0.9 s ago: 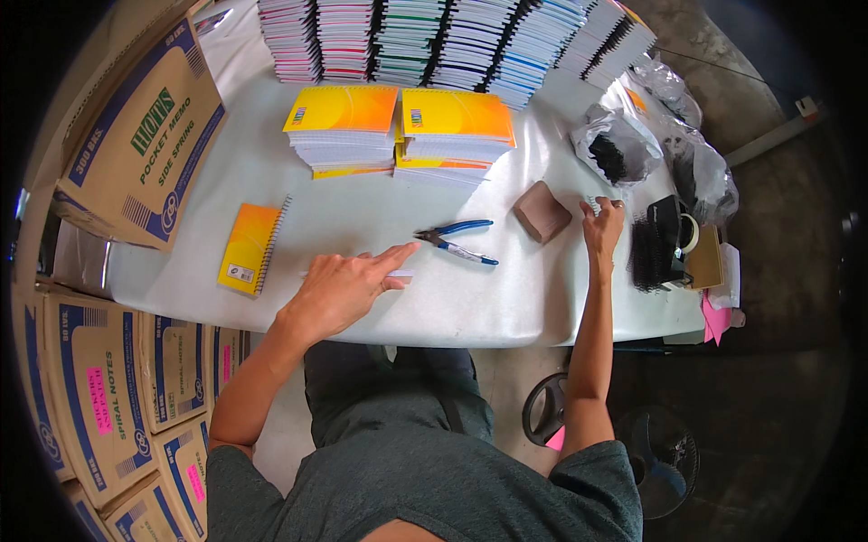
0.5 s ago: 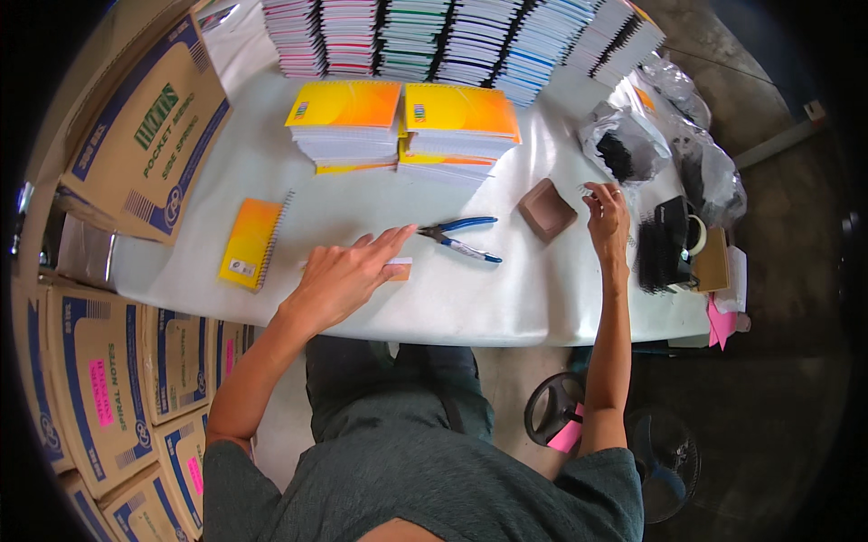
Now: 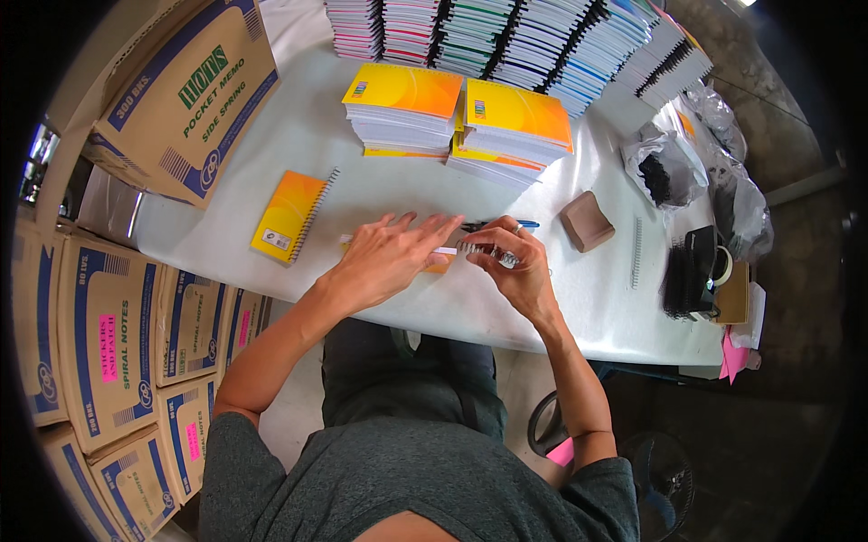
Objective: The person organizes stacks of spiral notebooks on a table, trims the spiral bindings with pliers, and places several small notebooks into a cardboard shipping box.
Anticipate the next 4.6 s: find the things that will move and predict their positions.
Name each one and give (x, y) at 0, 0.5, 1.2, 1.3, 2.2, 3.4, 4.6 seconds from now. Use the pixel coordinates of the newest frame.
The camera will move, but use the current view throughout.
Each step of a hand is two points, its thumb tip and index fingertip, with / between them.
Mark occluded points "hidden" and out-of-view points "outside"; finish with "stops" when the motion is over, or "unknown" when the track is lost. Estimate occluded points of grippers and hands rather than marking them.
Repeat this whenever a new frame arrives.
small yellow-orange notebook: (404, 256) (397, 253) (401, 270) (401, 268) (401, 248) (391, 210) (383, 221)
wire spiral coil: (488, 252) (469, 264) (489, 282) (488, 286) (453, 251) (396, 203) (387, 225)
brown rubber pad: (586, 221) (586, 221) (484, 259) (465, 251) (434, 226) (567, 225) (572, 247)
left hand: (440, 262)/(457, 215) (442, 268)/(465, 223) (420, 287)/(441, 215) (422, 285)/(440, 209) (408, 258)/(408, 170) (388, 234)/(385, 187) (371, 254)/(379, 200)
right hand: (469, 261)/(465, 240) (474, 270)/(470, 253) (526, 270)/(501, 248) (494, 269)/(471, 254) (465, 232)/(444, 227) (558, 235)/(565, 213) (455, 235)/(457, 212)

